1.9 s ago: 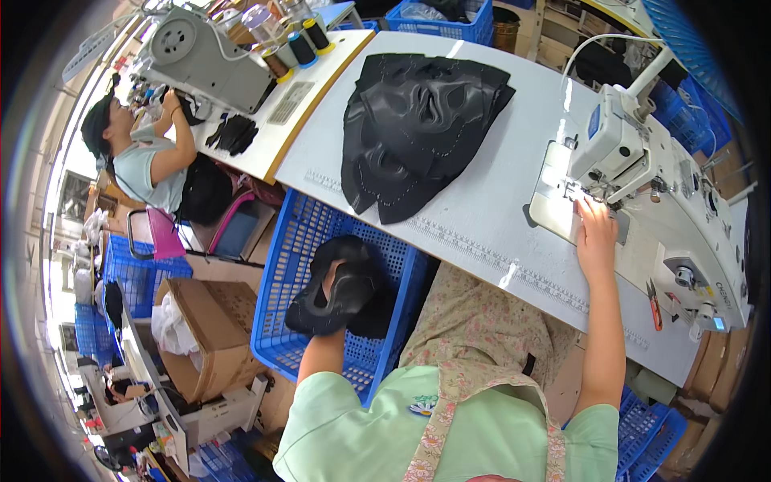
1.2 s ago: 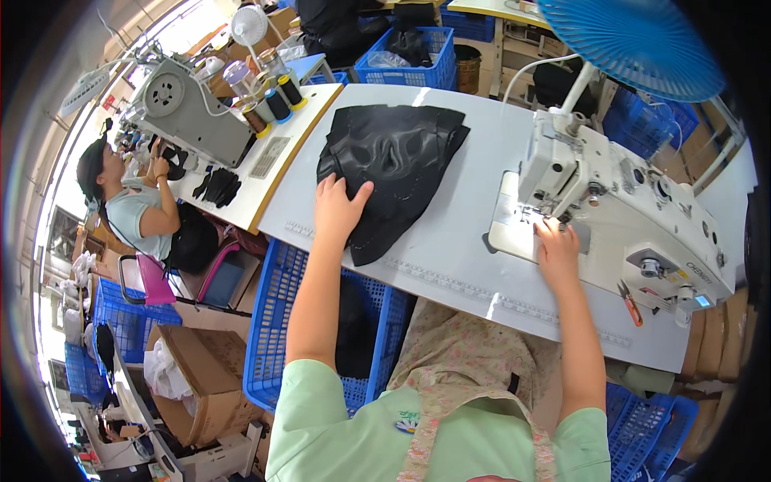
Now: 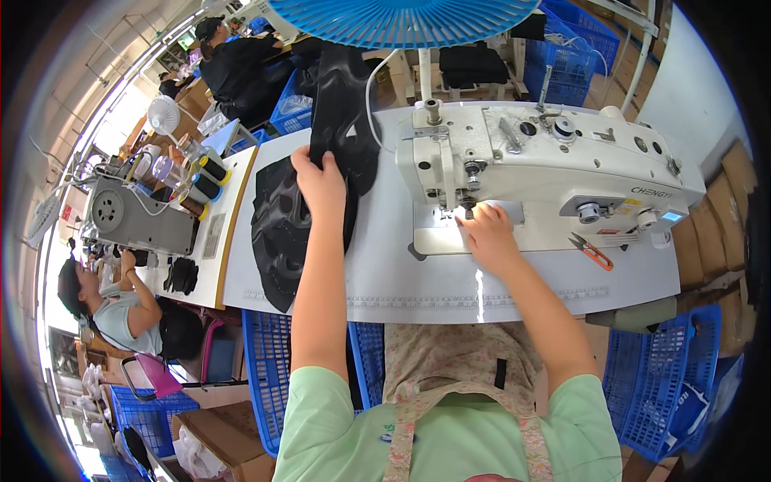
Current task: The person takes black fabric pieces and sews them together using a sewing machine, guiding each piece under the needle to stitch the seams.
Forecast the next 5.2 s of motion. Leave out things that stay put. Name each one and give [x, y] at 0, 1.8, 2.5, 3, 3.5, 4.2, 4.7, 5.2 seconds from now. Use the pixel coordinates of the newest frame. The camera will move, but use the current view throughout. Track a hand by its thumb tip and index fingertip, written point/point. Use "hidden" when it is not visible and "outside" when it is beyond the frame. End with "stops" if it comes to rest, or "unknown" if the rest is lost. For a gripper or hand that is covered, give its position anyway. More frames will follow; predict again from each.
black molded fabric mask piece: [345, 118] [424, 219] [426, 220] [426, 220] [424, 218] hidden hidden hidden
left hand: [326, 153]/[313, 148] [428, 225]/[414, 214] [430, 223]/[422, 215] [431, 225]/[423, 215] [430, 222]/[425, 208] [426, 214]/[423, 195] [422, 209]/[418, 200] [418, 211]/[418, 199]
right hand: [467, 230]/[463, 220] [470, 239]/[460, 227] [465, 239]/[463, 231] [458, 246]/[455, 228] stops

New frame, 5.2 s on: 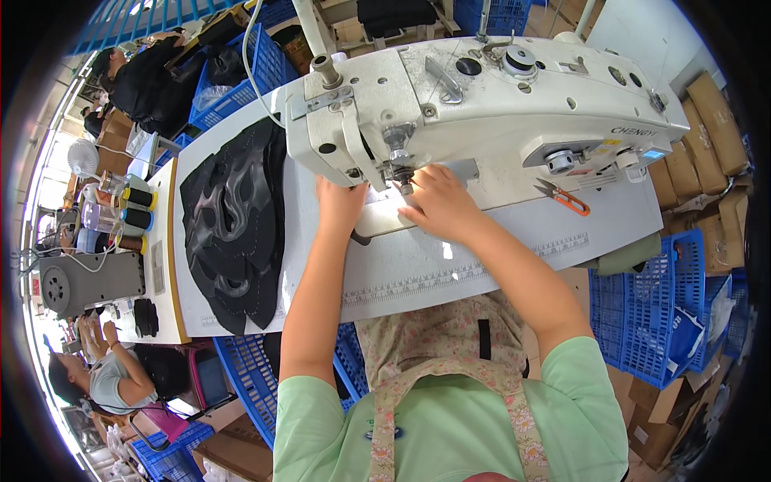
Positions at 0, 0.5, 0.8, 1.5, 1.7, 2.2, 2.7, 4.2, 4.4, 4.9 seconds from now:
black molded fabric mask piece: hidden [358, 50] [320, 49] [339, 93] [344, 162] [350, 187] [340, 184] stops
left hand: [359, 181]/[357, 168] [299, 131]/[292, 124] [276, 59]/[278, 53] [310, 138]/[293, 120] [325, 191]/[325, 160] [361, 236]/[386, 218] [377, 230]/[379, 214] [375, 222]/[381, 203] stops

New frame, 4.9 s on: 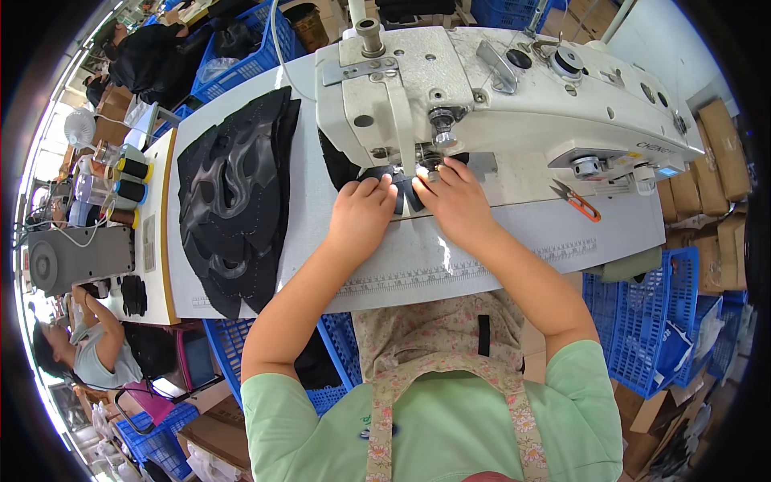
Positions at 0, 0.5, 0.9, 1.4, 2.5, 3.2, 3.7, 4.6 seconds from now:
black molded fabric mask piece: [342, 166] [342, 165] [341, 164] [342, 161] [386, 21] [383, 20] [376, 22] [319, 266]
left hand: [384, 208]/[392, 189] [384, 206]/[392, 186] [384, 206]/[392, 189] [386, 197]/[390, 187] [375, 172]/[374, 173] [377, 174]/[375, 174] [372, 179]/[373, 178] [345, 301]/[340, 275]
right hand: [430, 199]/[423, 189] [429, 198]/[423, 187] [431, 198]/[423, 186] [429, 199]/[417, 186] [432, 189]/[427, 182] [429, 186]/[421, 172] [429, 188]/[422, 176] [445, 178]/[425, 161]

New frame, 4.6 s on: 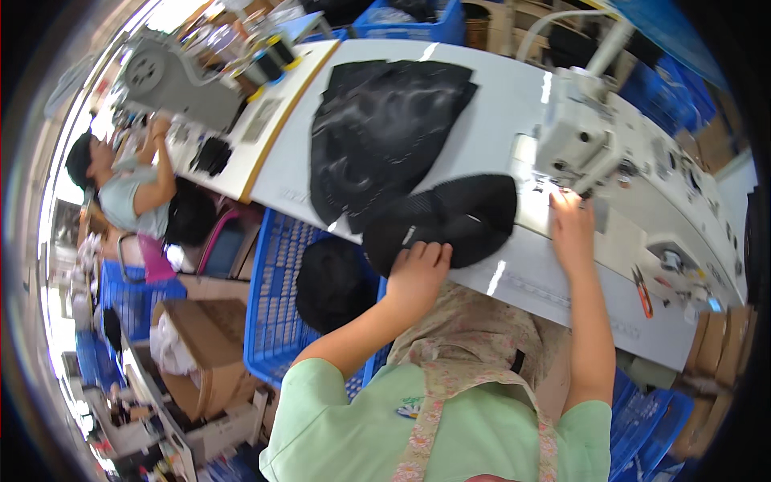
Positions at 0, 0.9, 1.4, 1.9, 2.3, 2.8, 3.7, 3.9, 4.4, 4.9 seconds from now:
black molded fabric mask piece: [443, 223] [332, 289] [313, 296] [318, 275] stops
black molded fabric mask piece: [392, 123] [392, 123] [392, 123] [388, 117] [370, 98] [488, 78] [514, 182] stops
left hand: [433, 269]/[444, 244] [349, 302]/[335, 292] [321, 301]/[320, 304] [354, 151]/[333, 143] [375, 125]/[361, 112] [511, 116]/[513, 109] [510, 184]/[507, 167] [510, 190]/[505, 173] [512, 192]/[499, 180] [515, 185]/[513, 171]
right hand: [561, 218]/[555, 195] [564, 216]/[558, 195] [562, 218]/[556, 196] [553, 217]/[546, 196] [552, 216]/[550, 201] [548, 216]/[553, 204] [553, 217]/[551, 212] stops

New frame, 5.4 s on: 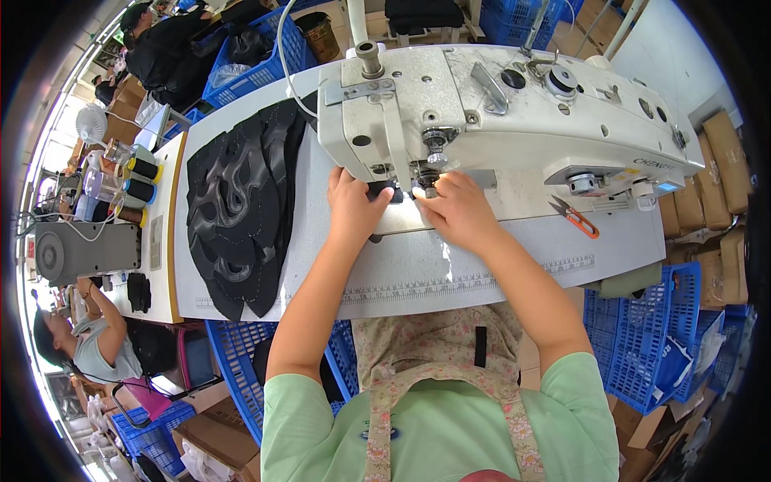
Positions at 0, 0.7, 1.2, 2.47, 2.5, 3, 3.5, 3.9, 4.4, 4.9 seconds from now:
black molded fabric mask piece: [381, 188] [380, 187] [381, 186] [311, 93] [311, 94] [312, 93] [331, 63] [347, 40] [380, 51] [368, 189]
left hand: [387, 193]/[377, 185] [386, 194]/[378, 181] [385, 191]/[379, 174] [382, 176]/[378, 160] [383, 176]/[378, 160] [381, 176]/[376, 161] [365, 150]/[366, 134] [297, 53]/[301, 46] [295, 61]/[292, 40] [329, 180]/[334, 158]
right hand: [424, 207]/[421, 199] [422, 213]/[417, 199] [421, 215]/[414, 195] [419, 210]/[426, 195] [419, 210]/[426, 195] [416, 209]/[413, 186] [424, 211]/[432, 196] [440, 164]/[449, 153] [440, 126]/[443, 116] [464, 158]/[457, 143]

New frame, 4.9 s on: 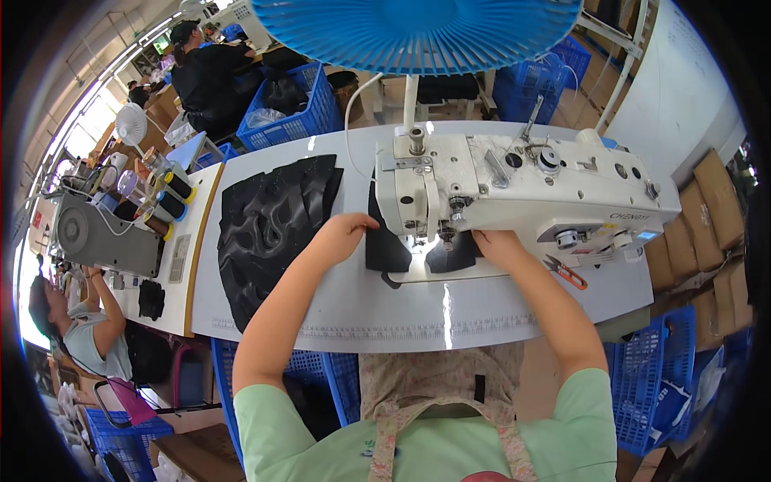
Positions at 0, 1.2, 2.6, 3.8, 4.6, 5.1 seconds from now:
black molded fabric mask piece: [392, 245] [387, 241] [380, 236] [379, 235] [381, 230] [426, 118]
left hand: [362, 232]/[368, 214] [401, 283]/[412, 264] [403, 272]/[412, 255] [404, 272]/[414, 255] [409, 263]/[410, 258] [405, 251]/[406, 248]
right hand: [475, 224]/[471, 211] [447, 275]/[444, 264] [447, 266]/[444, 259] stops

